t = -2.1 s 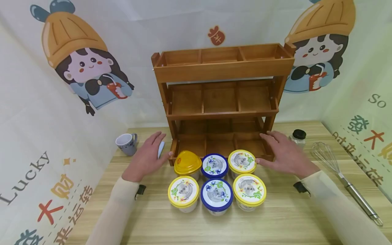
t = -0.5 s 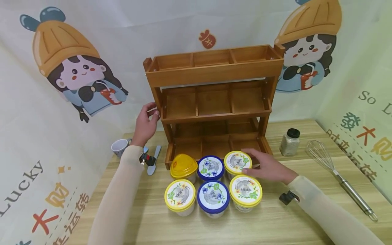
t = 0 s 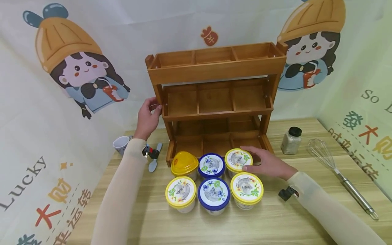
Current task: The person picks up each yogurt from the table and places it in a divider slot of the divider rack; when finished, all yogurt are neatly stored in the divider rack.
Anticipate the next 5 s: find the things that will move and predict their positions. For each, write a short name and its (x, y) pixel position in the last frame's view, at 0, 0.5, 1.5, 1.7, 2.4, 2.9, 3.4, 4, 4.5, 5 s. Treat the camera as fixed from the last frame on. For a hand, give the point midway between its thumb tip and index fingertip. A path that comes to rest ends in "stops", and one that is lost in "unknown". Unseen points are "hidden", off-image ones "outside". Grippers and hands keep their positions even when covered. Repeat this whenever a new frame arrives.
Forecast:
yogurt cup with round yellow-rimmed lid: (238, 163) (238, 163) (243, 154) (243, 151) (244, 138) (243, 139) (241, 141) stops
right hand: (234, 155) (235, 156) (239, 150) (240, 146) (244, 135) (244, 137) (244, 139) (250, 137) (250, 141) (248, 150)

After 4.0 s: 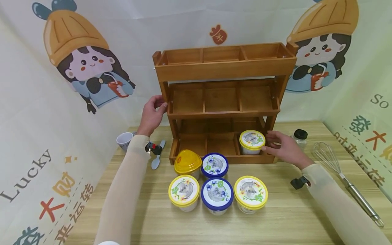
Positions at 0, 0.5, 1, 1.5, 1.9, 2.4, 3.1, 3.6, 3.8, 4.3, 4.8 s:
yogurt cup with round yellow-rimmed lid: (250, 195) (250, 195) (250, 195) (250, 195) (250, 195) (250, 194) (251, 170) (245, 150) (242, 146) (230, 137) (221, 136)
right hand: (255, 138) (254, 142) (252, 151) (248, 168) (247, 181) (244, 186) (246, 164) (241, 146) (237, 141) (227, 135) (220, 134)

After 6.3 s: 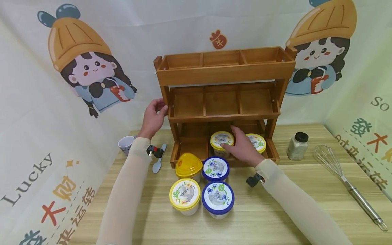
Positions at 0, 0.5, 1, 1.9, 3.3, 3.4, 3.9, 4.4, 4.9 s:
yogurt cup with blue-rimmed lid: (216, 170) (216, 170) (216, 170) (215, 170) (220, 158) (220, 156) (213, 146) (204, 139) (197, 139)
right hand: (221, 134) (219, 142) (217, 154) (214, 164) (217, 152) (217, 150) (211, 142) (202, 136) (196, 136)

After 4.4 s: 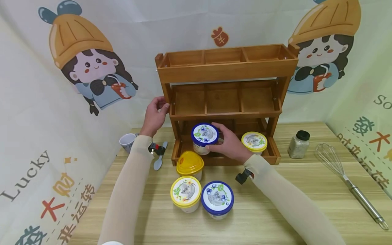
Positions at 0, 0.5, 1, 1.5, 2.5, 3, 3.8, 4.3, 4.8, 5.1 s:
yogurt cup with blue-rimmed lid: (205, 137) (198, 137) (193, 140) (190, 142) stops
right hand: (203, 134) (197, 134) (191, 137) (190, 140) (202, 137) (209, 143) (215, 162) (215, 175) (214, 188) (215, 189)

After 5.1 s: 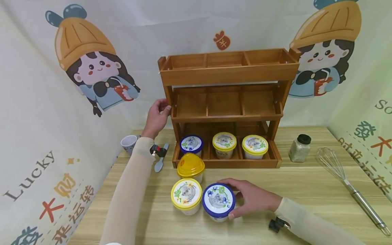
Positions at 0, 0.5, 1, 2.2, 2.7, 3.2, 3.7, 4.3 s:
yogurt cup with blue-rimmed lid: (219, 201) (226, 185) (235, 166) (260, 107) (264, 95) (264, 99) stops
right hand: (216, 192) (222, 177) (233, 159) (255, 105) (258, 94) (258, 102) (259, 103) (266, 112)

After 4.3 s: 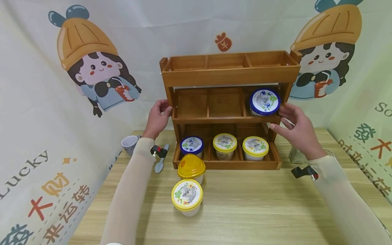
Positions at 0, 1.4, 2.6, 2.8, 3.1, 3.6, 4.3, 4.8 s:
yogurt cup with triangular yellow lid: (192, 168) (192, 168) (191, 168) (191, 168) (195, 165) (203, 158) (215, 141) (224, 116)
right hand: (267, 114) (217, 147) (189, 161) (190, 161) (194, 158) (203, 151) (214, 136) (223, 115)

